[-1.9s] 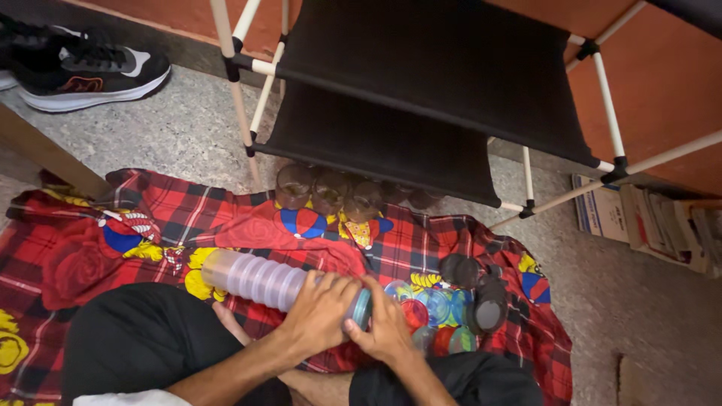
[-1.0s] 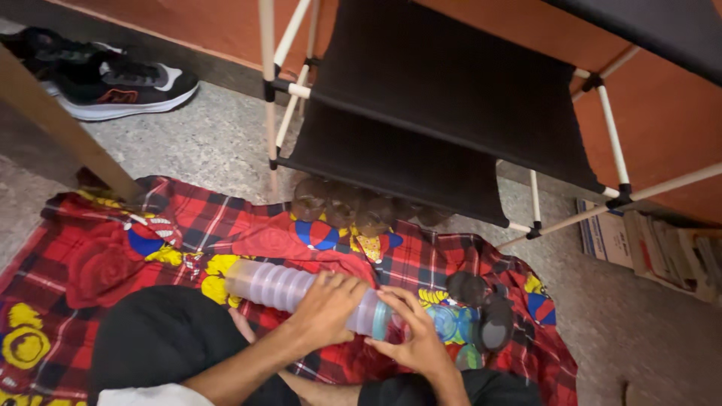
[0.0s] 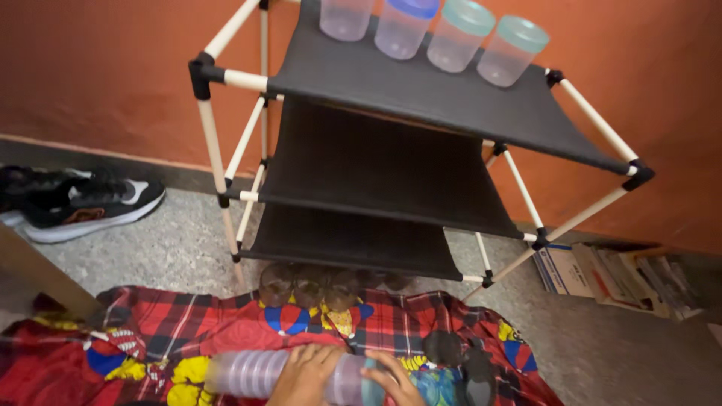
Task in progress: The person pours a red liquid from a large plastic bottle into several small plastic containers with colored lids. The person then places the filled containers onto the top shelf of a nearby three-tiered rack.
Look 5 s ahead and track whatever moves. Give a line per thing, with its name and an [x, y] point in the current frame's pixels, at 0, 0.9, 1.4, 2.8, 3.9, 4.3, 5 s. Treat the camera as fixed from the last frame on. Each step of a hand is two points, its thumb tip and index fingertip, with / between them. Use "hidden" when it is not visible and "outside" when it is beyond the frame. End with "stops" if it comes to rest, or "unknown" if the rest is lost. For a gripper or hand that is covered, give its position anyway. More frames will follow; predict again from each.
stack of clear plastic containers: [280, 376] [268, 364] [262, 357] [262, 353] [273, 377] [287, 356] [300, 348]
clear container with teal lid: [359, 382] [467, 30] [300, 22] [307, 27] [303, 37] hidden hidden
left hand: [338, 400]/[340, 345] [337, 347]/[327, 332] [339, 347]/[328, 336] [337, 346]/[332, 344] [324, 382]/[326, 354] [337, 384]/[327, 333] [347, 378]/[330, 322]
right hand: [368, 400]/[370, 362] [468, 37]/outside [297, 24]/outside [298, 20]/outside [502, 121]/[522, 102] [477, 350]/[478, 349] [435, 368]/[434, 348]

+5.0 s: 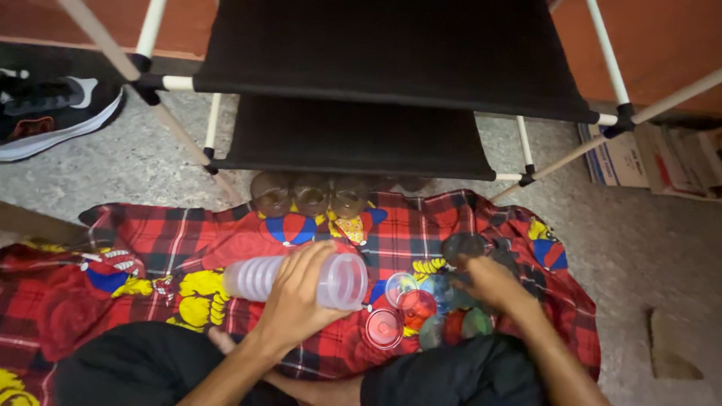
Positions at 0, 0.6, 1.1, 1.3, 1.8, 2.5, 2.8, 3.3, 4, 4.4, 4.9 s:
stack of clear plastic containers: [296, 280] [276, 294] [274, 301] [274, 301] [273, 302] [269, 297] [272, 293] [267, 295] [269, 308] [275, 303] [273, 298]
clear container with blue lid: hidden [409, 266] [353, 300] [351, 298] [350, 301] [352, 302] [349, 298] [344, 301] [350, 314] [352, 308] [361, 291]
left hand: [354, 310]/[330, 248] [345, 332]/[344, 269] [342, 334]/[337, 268] [335, 324]/[336, 269] [336, 329]/[338, 274] [328, 322]/[343, 277] [329, 313]/[342, 272] [325, 319]/[336, 272] [330, 332]/[345, 281] [332, 302]/[340, 279] [350, 287]/[341, 279]
right hand: [457, 286]/[456, 264] [412, 277]/[415, 274] [344, 344]/[351, 276] [343, 339]/[351, 275] [344, 339]/[348, 279] [368, 283]/[374, 304] [356, 322]/[359, 275] [348, 331]/[351, 275] [352, 292]/[364, 312] [364, 320]/[352, 289] [355, 306]/[369, 285]

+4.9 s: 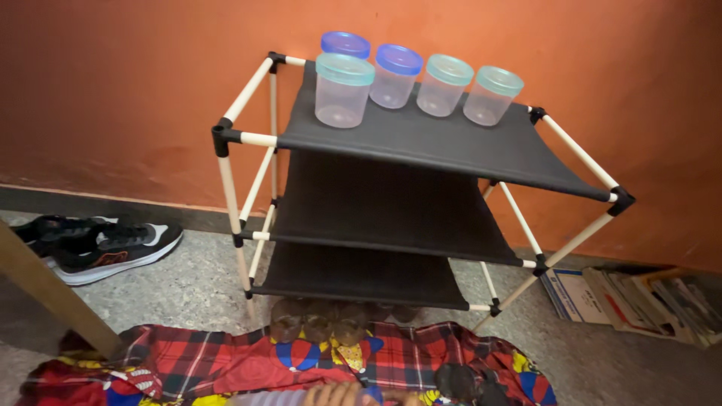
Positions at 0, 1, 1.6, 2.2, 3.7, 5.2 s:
stack of clear plastic containers: [296, 399] [326, 385] [330, 391] [333, 392] [318, 391] [311, 393]
clear container with blue lid: [370, 396] [408, 90] [396, 95] [393, 96] hidden hidden
left hand: [361, 389]/[353, 381] [350, 385]/[345, 368] [355, 390]/[351, 375] [355, 391]/[353, 375] outside/[343, 363] outside/[347, 367]
right hand: outside/[376, 393] [405, 92]/[465, 30] [390, 92]/[446, 42] [387, 90]/[441, 46] [447, 396]/[465, 383] outside/[363, 375]

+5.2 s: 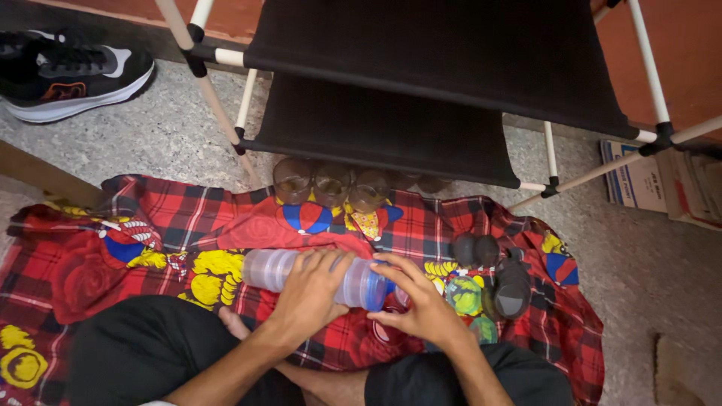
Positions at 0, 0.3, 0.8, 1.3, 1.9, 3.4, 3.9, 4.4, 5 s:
stack of clear plastic containers: [307, 276] [305, 276] [303, 276] [303, 275] [299, 276] [298, 271] [298, 274] [301, 288] [290, 269]
right hand: [372, 319]/[371, 266] [373, 319]/[370, 266] [377, 318]/[370, 271] [377, 318]/[369, 271] [376, 285]/[383, 282] [371, 315]/[375, 260] [365, 299]/[382, 273] [360, 304]/[380, 261] [362, 297]/[374, 265]

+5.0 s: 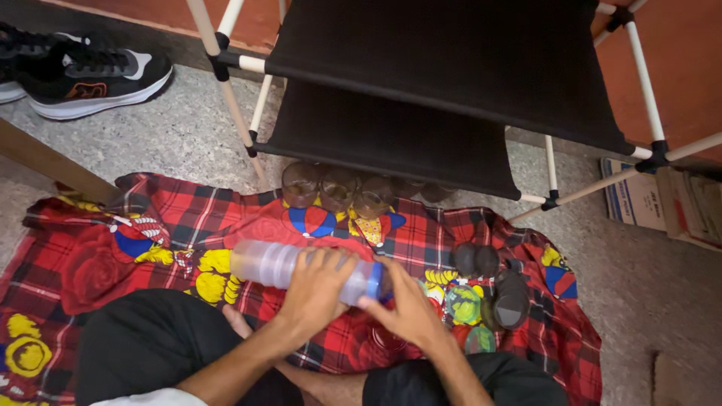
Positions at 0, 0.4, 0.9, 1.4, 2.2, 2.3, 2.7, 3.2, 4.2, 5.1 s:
stack of clear plastic containers: [296, 268] [294, 272] [292, 258] [308, 276] [314, 265] [318, 268] [320, 269] [318, 268] [314, 282] [322, 277]
clear container with blue lid: [363, 283] [362, 286] [376, 288] [490, 245] outside outside outside outside hidden hidden
left hand: [348, 302]/[355, 256] [346, 303]/[352, 255] [342, 292]/[364, 255] [358, 310]/[351, 250] [346, 263]/[347, 246] [347, 259]/[349, 245] [352, 268]/[351, 250] [357, 268]/[349, 255] [355, 317]/[358, 261] [361, 314]/[369, 256]
right hand: [365, 298]/[377, 268] [369, 316]/[374, 262] [403, 263]/[388, 314] [494, 286]/[530, 236] outside outside outside outside [468, 273]/[480, 267] [506, 280]/[516, 269]

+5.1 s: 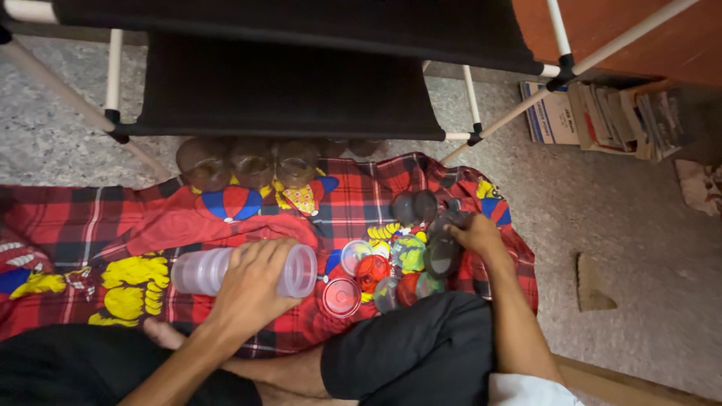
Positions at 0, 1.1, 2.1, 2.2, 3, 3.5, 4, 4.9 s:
teal plastic lid: [430, 286] [403, 285] [387, 287] [399, 285] [409, 268] [390, 262] [355, 252] [359, 239]
red plastic lid: [372, 271] [372, 271] [371, 265] [383, 263] [398, 249] hidden hidden hidden
clear plastic lid: [358, 257] [358, 257] [358, 257] [358, 257] [358, 257] [358, 257] [352, 253] [355, 240]
translucent pink lid: [341, 297] [341, 297] [341, 297] [341, 297] [341, 297] [341, 297] [341, 297] [356, 239]
teal plastic lid: [388, 294] [388, 294] [383, 293] [397, 290] [409, 273] [389, 267] [380, 295] [380, 295]
right hand: [442, 230]/[450, 217] [399, 278]/[397, 263] [384, 279]/[382, 258] [397, 275]/[395, 255] [409, 261]/[411, 241] [386, 262]/[377, 230] [360, 281]/[352, 237] [367, 267]/[364, 220]

